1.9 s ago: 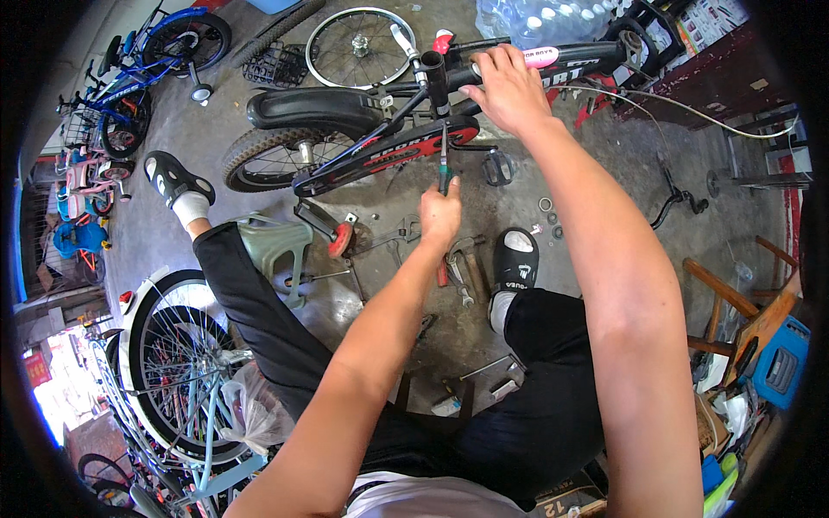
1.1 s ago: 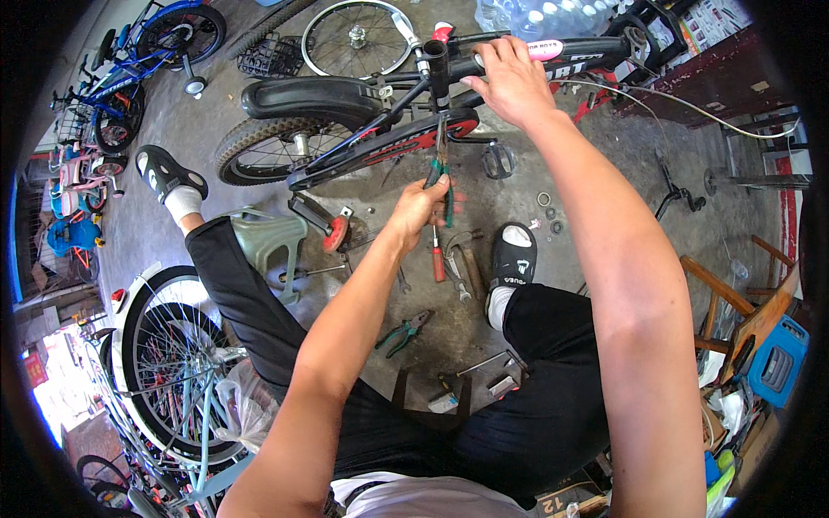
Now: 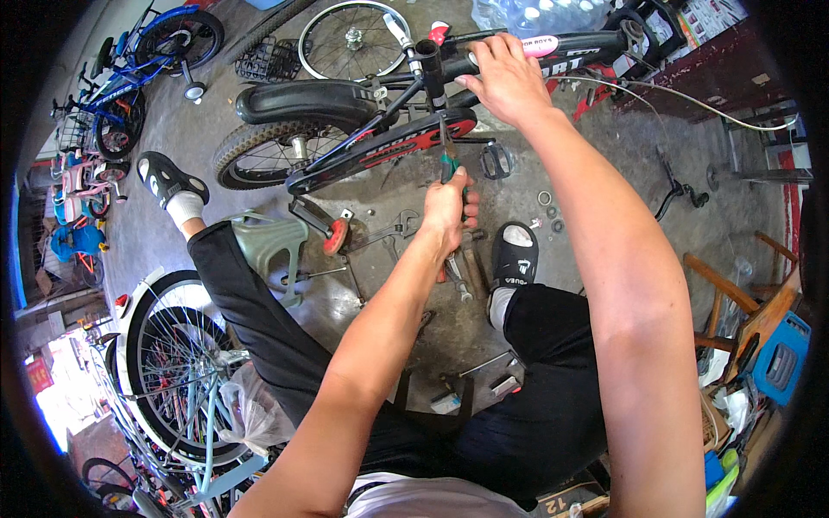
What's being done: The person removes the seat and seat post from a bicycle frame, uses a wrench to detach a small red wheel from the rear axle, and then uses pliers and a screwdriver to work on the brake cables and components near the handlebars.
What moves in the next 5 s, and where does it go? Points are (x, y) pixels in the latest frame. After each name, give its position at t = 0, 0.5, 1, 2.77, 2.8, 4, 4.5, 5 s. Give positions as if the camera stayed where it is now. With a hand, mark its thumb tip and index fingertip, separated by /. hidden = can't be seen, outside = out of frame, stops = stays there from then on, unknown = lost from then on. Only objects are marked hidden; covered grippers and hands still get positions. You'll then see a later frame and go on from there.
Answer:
green-handled needle-nose pliers: (447, 161) (443, 154) (441, 162) (420, 153) (419, 153) (404, 137) (427, 157) (423, 170)
left hand: (462, 169)/(468, 183) (443, 156)/(460, 170) (447, 170)/(468, 178) (437, 178)/(415, 152) (436, 185)/(411, 148) (378, 155)/(382, 134) (432, 160)/(438, 178) (427, 187)/(427, 189)

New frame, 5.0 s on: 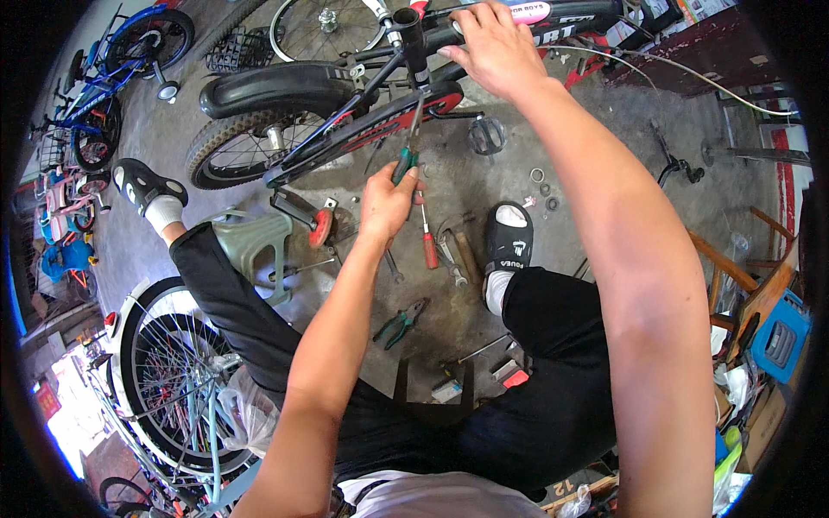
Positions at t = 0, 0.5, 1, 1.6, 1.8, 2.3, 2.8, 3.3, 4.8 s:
green-handled needle-nose pliers: (408, 153) (385, 127) (392, 117) (421, 149) (424, 150) (435, 141) (450, 139) (409, 152) (435, 142)
left hand: (413, 170)/(413, 172) (382, 147)/(365, 143) (385, 139)/(368, 139) (426, 159)/(434, 160) (426, 163)/(439, 164) (435, 148)/(453, 155) (437, 142)/(462, 125) (414, 170)/(418, 164) (415, 139)/(452, 142)

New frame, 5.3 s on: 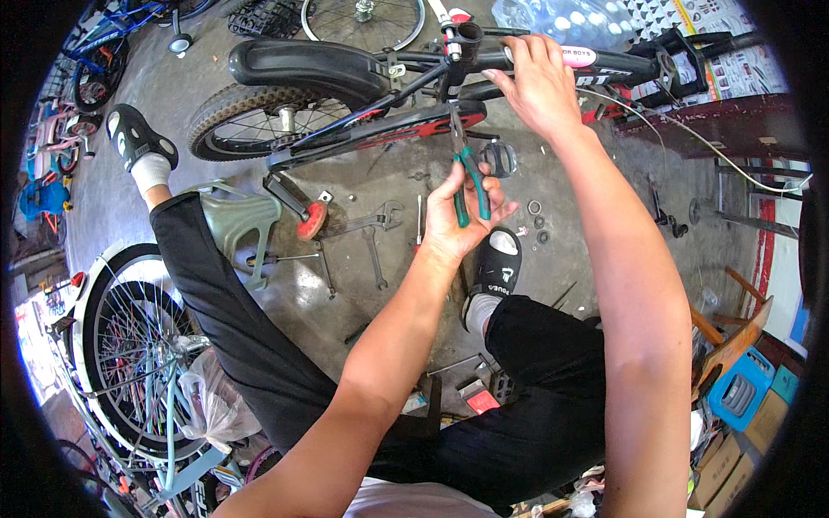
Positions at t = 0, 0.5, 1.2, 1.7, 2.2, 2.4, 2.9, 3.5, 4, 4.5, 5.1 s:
green-handled needle-nose pliers: (464, 159) (417, 139) (416, 150) (417, 154) (444, 158) (498, 181) (442, 181) (439, 168) (440, 178) (442, 168) (433, 226)
left hand: (455, 160)/(485, 165) (398, 164)/(387, 151) (420, 164)/(404, 154) (423, 169)/(406, 162) (454, 162)/(470, 175) (509, 198)/(503, 208) (451, 201)/(459, 202) (450, 183)/(459, 188) (451, 201)/(457, 197) (453, 184)/(459, 187) (448, 251)/(452, 244)

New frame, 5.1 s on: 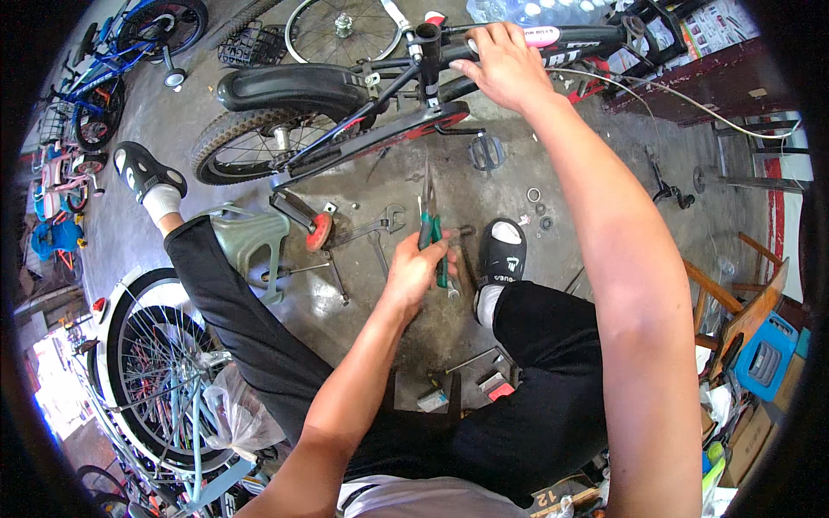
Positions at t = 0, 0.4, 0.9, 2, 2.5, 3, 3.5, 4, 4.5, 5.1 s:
green-handled needle-nose pliers: (430, 223) (405, 271) stops
black and red children's bicycle: (433, 101) (431, 102) (433, 106) (420, 109) (429, 109) (441, 102) (432, 91) (425, 88) (427, 97) (443, 79)
left hand: (445, 245)/(450, 238) (412, 289)/(408, 288) (404, 299)/(394, 290) (426, 68)/(402, 59) (425, 72)/(401, 65) (437, 67)/(411, 57) outside (464, 12)/(434, 13) (450, 22)/(431, 20) (399, 276)/(385, 267)
right hand: (459, 61)/(474, 32) (455, 62)/(474, 31) (458, 63)/(473, 31) (607, 127)/(605, 131) (605, 72)/(604, 72) (604, 75)/(600, 78) (627, 118)/(615, 135) (593, 112)/(586, 139) (585, 111)/(581, 136) (587, 134)/(596, 140)

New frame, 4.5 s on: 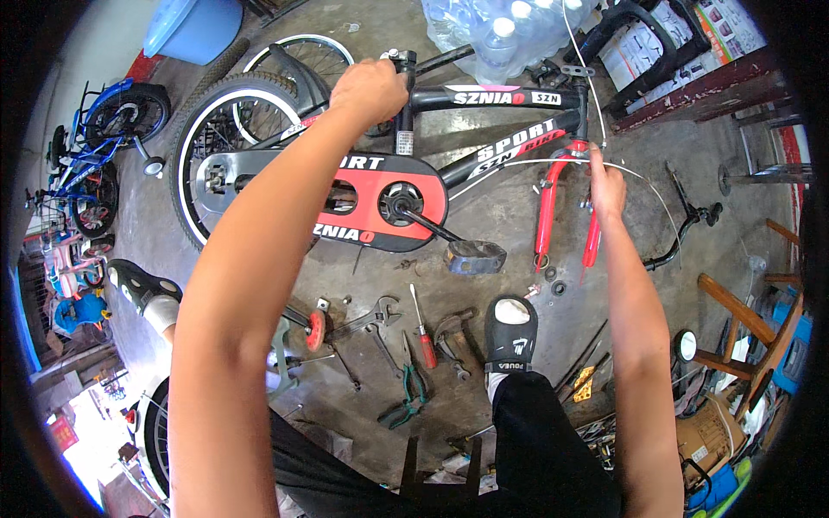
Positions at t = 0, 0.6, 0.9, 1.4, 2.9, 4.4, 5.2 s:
black and red children's bicycle: (403, 166) (417, 139) (399, 155) stops
screwdriver with black and yellow handle: hidden hidden hidden hidden (400, 285) (391, 306) (386, 308)
left hand: (404, 73)/(383, 73) (403, 364)/(388, 357) (426, 378)/(403, 372) (412, 372)/(392, 362) (401, 295)/(397, 286) (357, 350)/(380, 337) (360, 337)/(387, 331)
right hand: (594, 147)/(592, 173) (599, 175)/(610, 176) (559, 233)/(567, 217) (439, 292)/(437, 286) (400, 250)/(393, 260) (380, 316)/(386, 312) (380, 325)/(367, 314)

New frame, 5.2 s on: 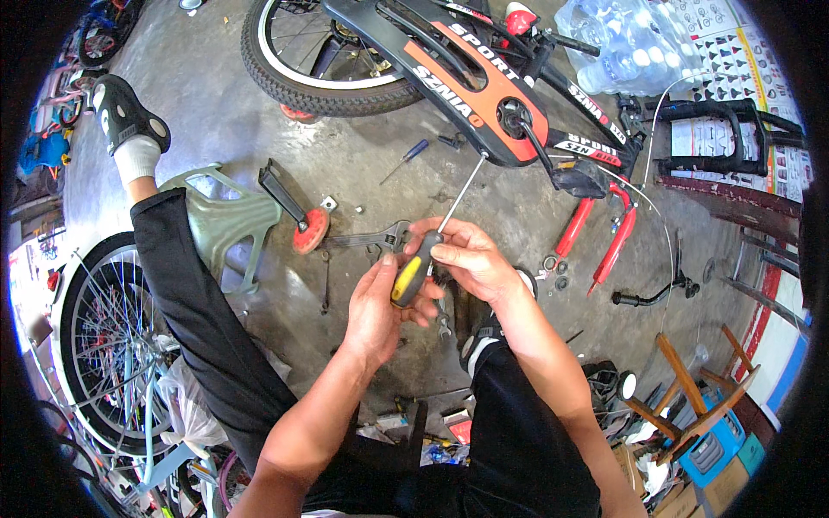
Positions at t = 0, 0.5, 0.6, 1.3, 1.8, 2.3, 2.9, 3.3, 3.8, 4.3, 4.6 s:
screwdriver with black and yellow handle: (438, 232) (439, 227) (436, 229) (439, 227) (341, 279) hidden hidden hidden hidden (344, 304) (344, 279)
left hand: (391, 255)/(418, 258) (396, 245)/(416, 253) (404, 246)/(411, 245) (432, 249)/(430, 249) (342, 291)/(339, 270) (327, 290)/(327, 287) (331, 284)/(328, 282) (336, 276)/(332, 271) (326, 285)/(326, 274) (345, 318)/(334, 306) (358, 300)/(350, 282)
right hand: (433, 248)/(414, 231) (446, 213)/(428, 213) (441, 216)/(429, 215) (478, 168)/(463, 177) (482, 195)/(482, 202) (433, 192)/(437, 193) (520, 144)/(481, 144) (518, 153)/(481, 145) (507, 165)/(476, 156) (488, 240)/(482, 234) (484, 252)/(481, 244)

